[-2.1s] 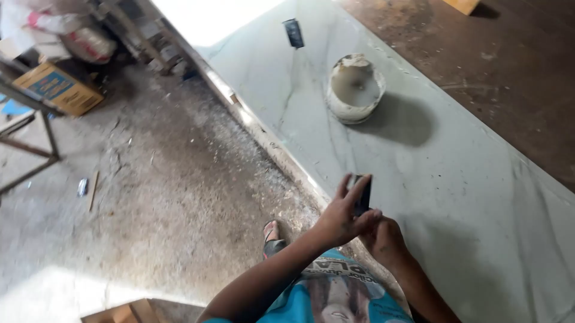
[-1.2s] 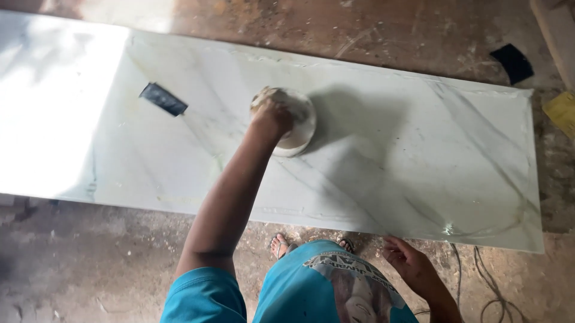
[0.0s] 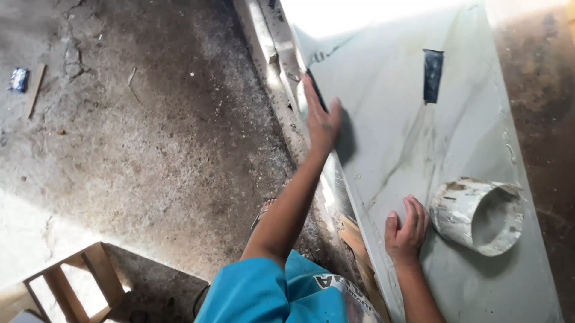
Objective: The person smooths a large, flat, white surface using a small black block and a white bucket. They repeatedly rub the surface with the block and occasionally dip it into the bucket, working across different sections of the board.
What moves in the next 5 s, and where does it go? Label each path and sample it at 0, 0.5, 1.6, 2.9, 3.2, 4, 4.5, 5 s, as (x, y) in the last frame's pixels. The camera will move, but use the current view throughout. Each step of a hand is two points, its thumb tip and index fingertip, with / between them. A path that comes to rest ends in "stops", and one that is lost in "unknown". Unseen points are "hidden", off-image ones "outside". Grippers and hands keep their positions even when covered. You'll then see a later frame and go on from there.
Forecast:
small black sanding block: (316, 90) (301, 43) (326, 110) (291, 15) outside outside outside outside
left hand: (335, 100)/(307, 77) (315, 55)/(287, 34) (341, 119)/(318, 97) (305, 17)/outside outside outside outside outside

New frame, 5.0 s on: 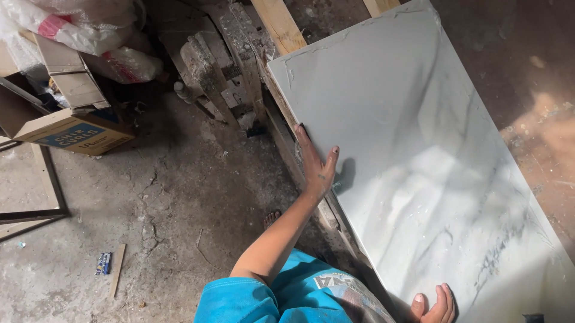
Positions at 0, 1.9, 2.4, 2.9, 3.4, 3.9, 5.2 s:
small black sanding block: (310, 140) (284, 95) (285, 108) (291, 127) (304, 134) (392, 315) hidden
left hand: (335, 149)/(299, 129) (305, 98)/(269, 74) (310, 114)/(275, 88) (314, 133)/(281, 111) (323, 145)/(290, 125) outside/(380, 292) (335, 174)/(374, 165)

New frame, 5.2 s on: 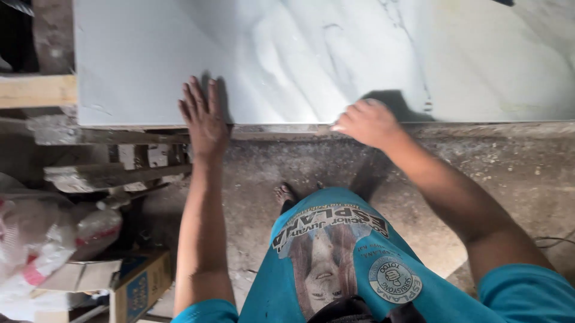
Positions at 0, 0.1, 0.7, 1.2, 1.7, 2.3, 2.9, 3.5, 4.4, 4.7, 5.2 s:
small black sanding block: hidden hidden (509, 207) (404, 164) (476, 137) (499, 118) (469, 115) (393, 111) (423, 116) (469, 118) (546, 113)
left hand: (215, 116)/(211, 77) (222, 119)/(208, 79) (311, 128)/(321, 92) (429, 112)/(452, 84) (450, 40)/(462, 3) (451, 40)/(456, 7) (446, 43)/(450, 11) (444, 42)/(449, 9) (449, 43)/(455, 8) (450, 45)/(456, 9) (457, 42)/(460, 8)
right hand: (333, 127)/(349, 122) (292, 125)/(300, 122) (528, 205)/(539, 208) (408, 149)/(425, 149) (496, 144)/(493, 137) (491, 112)/(510, 118) (448, 106)/(481, 117) (378, 102)/(415, 116) (396, 104)/(448, 114) (441, 102)/(487, 116) (519, 99)/(554, 111)

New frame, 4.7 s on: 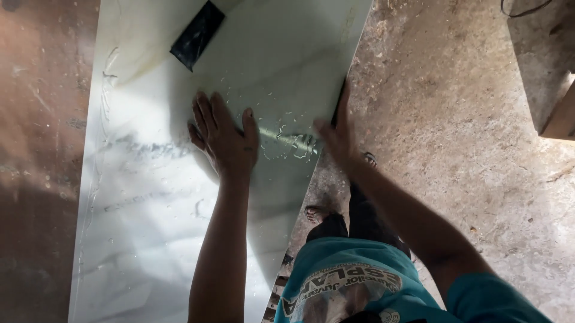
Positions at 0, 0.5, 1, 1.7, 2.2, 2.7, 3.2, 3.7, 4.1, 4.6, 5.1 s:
small black sanding block: (340, 103) (368, 14) (375, 7) (359, 52) outside outside outside outside outside (374, 3) (365, 38)
left hand: (250, 111)/(214, 96) (249, 108)/(214, 93) (250, 108)/(215, 92) (249, 99)/(217, 85) (244, 104)/(210, 89) (236, 102)/(205, 88) outside outside outside outside outside
right hand: (309, 125)/(345, 83) (338, 43)/(370, 0) (340, 27)/outside (344, 58)/(373, 8) outside outside outside outside outside (347, 27)/outside (347, 61)/(380, 10)

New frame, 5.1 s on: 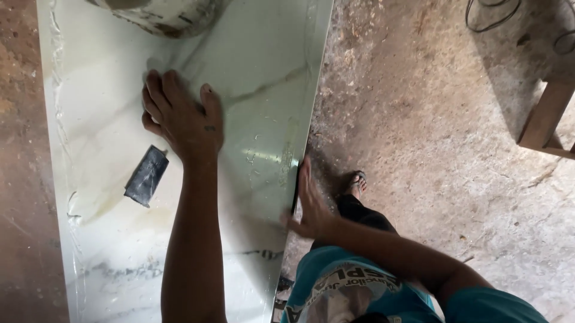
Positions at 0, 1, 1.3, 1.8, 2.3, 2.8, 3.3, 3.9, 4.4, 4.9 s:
small black sanding block: (297, 187) (292, 220) (295, 198) (288, 226) (287, 243) (286, 240) (301, 164) (308, 116) (316, 77) (300, 162)
left hand: (204, 83)/(172, 70) (206, 84)/(173, 73) (205, 87)/(171, 75) (201, 91)/(188, 85) (199, 93)/(193, 86) (204, 87)/(174, 78) (200, 85)/(168, 73) stops
right hand: (284, 205)/(306, 163) (280, 236)/(300, 192) (280, 211)/(302, 171) (274, 238)/(299, 200) (271, 255)/(297, 207) (274, 257)/(295, 212) (283, 180)/(311, 137) (294, 143)/(318, 100) (295, 105)/(323, 50) (278, 186)/(307, 130)

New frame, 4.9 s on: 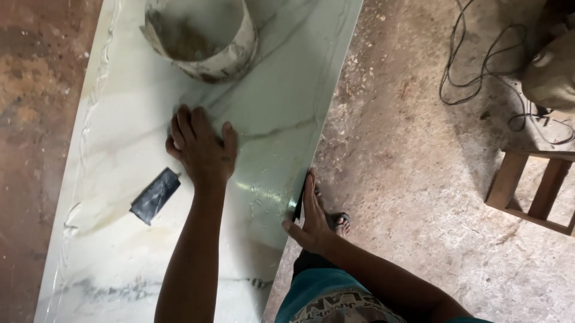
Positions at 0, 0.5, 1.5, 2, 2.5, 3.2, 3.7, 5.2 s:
small black sanding block: (301, 199) (345, 61) (349, 52) outside outside outside outside outside
left hand: (229, 125)/(200, 111) (232, 121)/(201, 103) (229, 122)/(202, 106) (305, 68)/(298, 55) outside outside outside outside
right hand: (280, 219)/(309, 172) (318, 73)/(356, 31) (331, 52)/(364, 17) outside outside outside outside outside

